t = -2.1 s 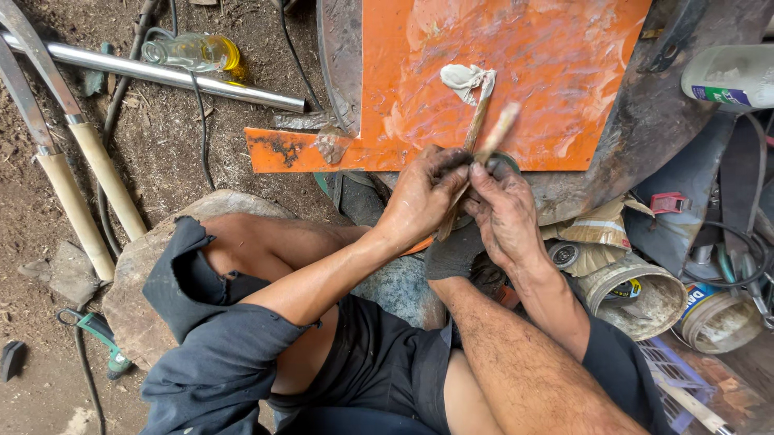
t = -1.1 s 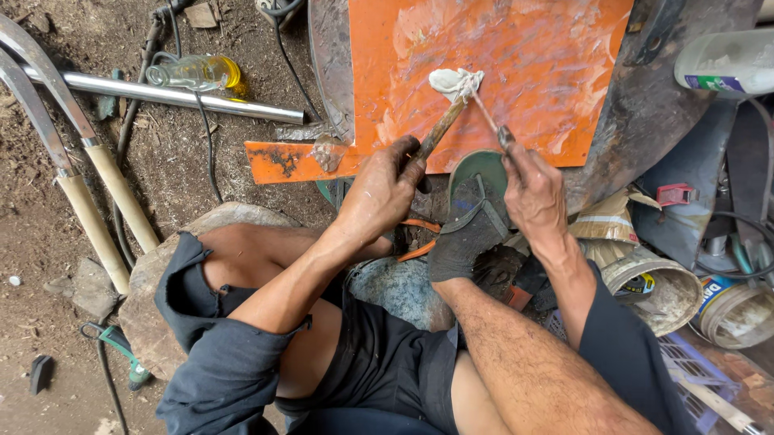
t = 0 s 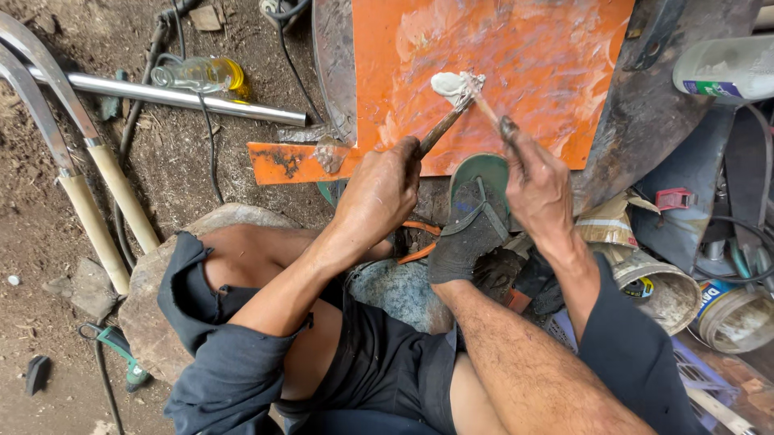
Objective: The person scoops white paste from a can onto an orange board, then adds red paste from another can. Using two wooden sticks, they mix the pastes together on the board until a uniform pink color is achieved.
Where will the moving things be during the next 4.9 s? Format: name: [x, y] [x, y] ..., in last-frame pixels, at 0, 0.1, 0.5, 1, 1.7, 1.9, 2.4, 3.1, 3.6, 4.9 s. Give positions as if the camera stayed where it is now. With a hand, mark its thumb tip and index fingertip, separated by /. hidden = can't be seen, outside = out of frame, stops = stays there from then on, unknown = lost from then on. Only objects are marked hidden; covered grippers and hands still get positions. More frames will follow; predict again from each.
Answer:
flat wooden mixing stick: [429, 140] [430, 142] [430, 145] [426, 129] [442, 140] [442, 141] [446, 136] [433, 131] [431, 139] [407, 175]
shorter wooden mixing stick: [503, 129] [486, 142] [496, 140] [528, 104] [522, 136] [516, 147] [525, 142] [549, 103] [517, 147] [482, 148]
left hand: [415, 162]/[414, 161] [416, 162]/[414, 162] [417, 164]/[415, 165] [400, 164]/[401, 159] [418, 183]/[428, 153] [416, 182]/[426, 151] [418, 182]/[426, 159] [411, 170]/[413, 157] [414, 172]/[413, 154] [390, 202]/[391, 193]
right hand: [504, 150]/[503, 131] [503, 154]/[501, 136] [506, 158]/[506, 137] [532, 122]/[536, 106] [526, 153]/[529, 140] [527, 154]/[529, 142] [529, 157]/[528, 145] [555, 129]/[555, 118] [526, 158]/[533, 151] [495, 162]/[499, 148]

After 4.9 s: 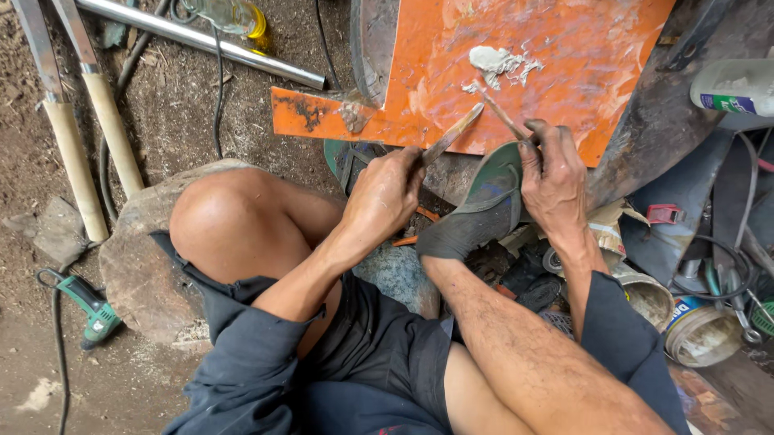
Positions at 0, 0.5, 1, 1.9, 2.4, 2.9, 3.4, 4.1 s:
shorter wooden mixing stick: [515, 129] [514, 133] [509, 146] [495, 143] [520, 128] [498, 141] [492, 139] [520, 134]
left hand: [420, 170]/[420, 162] [416, 173]/[414, 168] [424, 172]/[418, 161] [421, 178]/[419, 171] [403, 191]/[419, 165] [410, 186]/[422, 164] stops
right hand: [526, 145]/[532, 132] [521, 148]/[519, 135] [516, 152]/[517, 142] [512, 149]/[514, 142] [527, 144]/[527, 133] [503, 157]/[508, 145] [505, 158]/[506, 147] [531, 153]/[531, 139]

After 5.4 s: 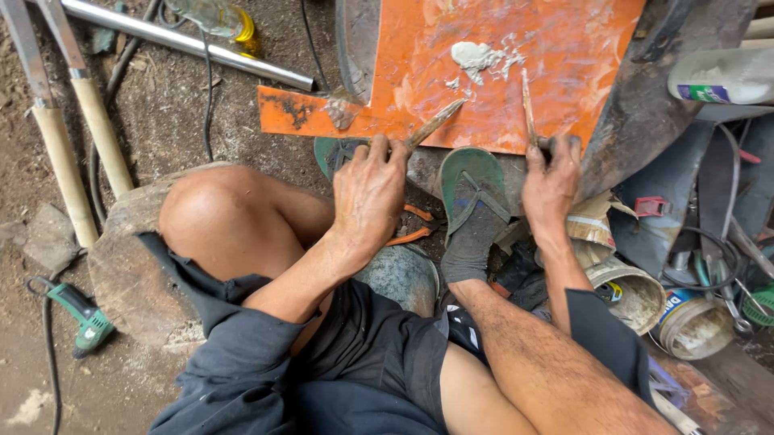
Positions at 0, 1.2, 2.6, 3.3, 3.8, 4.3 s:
flat wooden mixing stick: [418, 137] [419, 133] [414, 133] [412, 134] [406, 128] [446, 101]
shorter wooden mixing stick: [530, 123] [479, 143] [492, 128] [487, 127] [483, 125] [511, 122]
left hand: [392, 168]/[396, 145] [394, 168]/[403, 148] [393, 169]/[400, 148] [390, 171]/[398, 151] [384, 168]/[397, 150] [405, 151]/[410, 136]
right hand: [528, 145]/[535, 145] [494, 154]/[501, 150] [495, 153]/[502, 150] [494, 147]/[500, 141] [493, 147]/[502, 144] [515, 139]/[533, 123]

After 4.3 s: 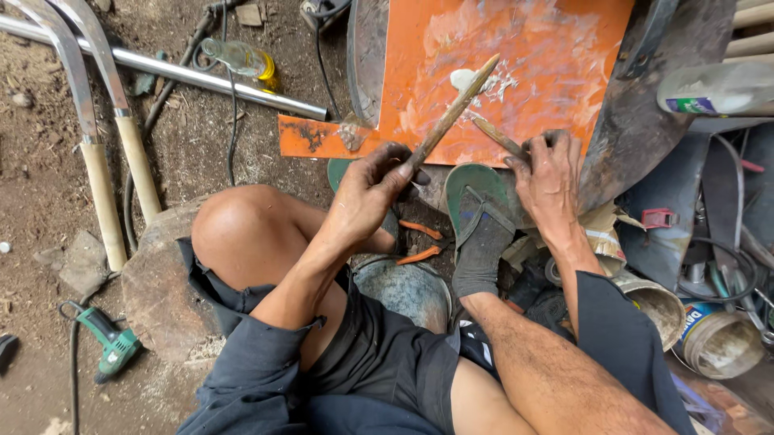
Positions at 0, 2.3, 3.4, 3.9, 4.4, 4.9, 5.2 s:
flat wooden mixing stick: [445, 123] [439, 167] [575, 153] [699, 90] [595, 71] [550, 93] [552, 102]
shorter wooden mixing stick: [510, 146] [530, 132] stops
blue can of red paste: hidden outside hidden outside [477, 30] [491, 41] [497, 45]
left hand: [410, 167]/[415, 155] outside unknown
right hand: [512, 158]/[527, 143] [454, 167]/[422, 175] [582, 166]/[558, 160] [721, 134]/[749, 97] [604, 106]/[601, 69] [563, 110]/[572, 90] [542, 107]/[549, 85]

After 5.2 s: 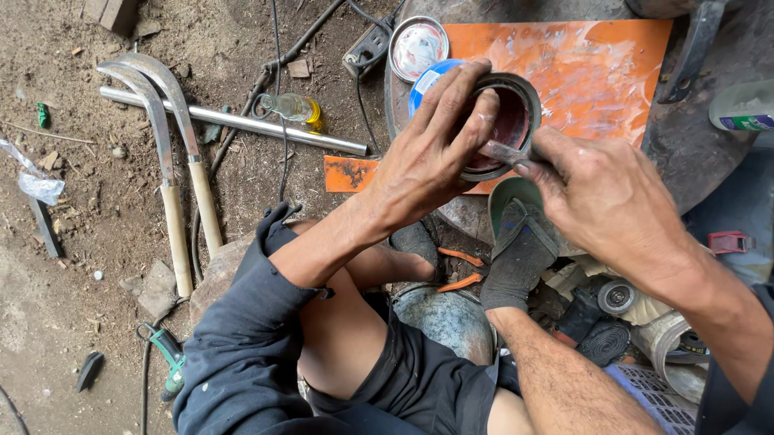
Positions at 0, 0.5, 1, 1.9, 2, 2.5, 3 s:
flat wooden mixing stick: [535, 166] [554, 180] [560, 175] [564, 189] [565, 182] [578, 164] [577, 154]
left hand: [479, 156]/[490, 88] [480, 165]/[481, 76] [476, 163]/[469, 71] [487, 162]/[462, 69] [483, 166]/[461, 71] [478, 168]/[454, 71] [475, 169]/[448, 65]
right hand: [524, 170]/[531, 151] [561, 190]/[568, 189] [567, 197]/[568, 179] [578, 200]/[566, 191] [579, 193]/[563, 187] [592, 182]/[580, 172] [585, 169]/[578, 152]

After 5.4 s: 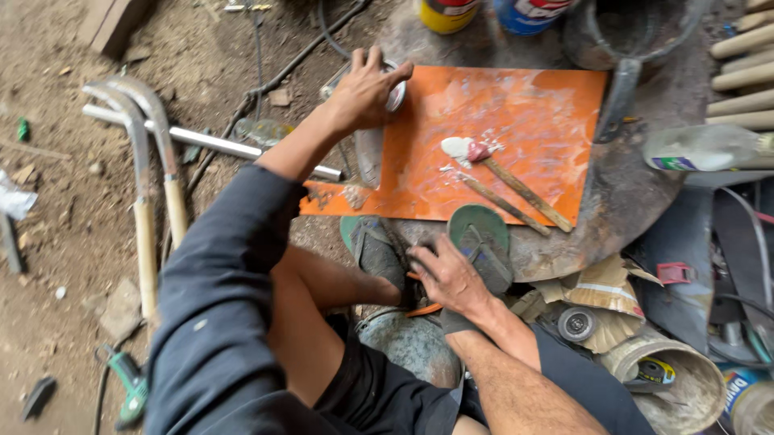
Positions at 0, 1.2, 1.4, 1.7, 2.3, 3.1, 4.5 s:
flat wooden mixing stick: [524, 190] [524, 190] [524, 190] [526, 190] [506, 194] [500, 173] [497, 198]
shorter wooden mixing stick: [503, 204] [503, 204] [503, 204] [503, 204] [467, 195] [435, 179] [423, 181]
right hand: [415, 267]/[412, 251] [438, 263]/[436, 247] [527, 216]/[545, 201] [539, 220]/[552, 202] [518, 216]/[521, 196] [505, 209]/[502, 193] [507, 213]/[501, 190]

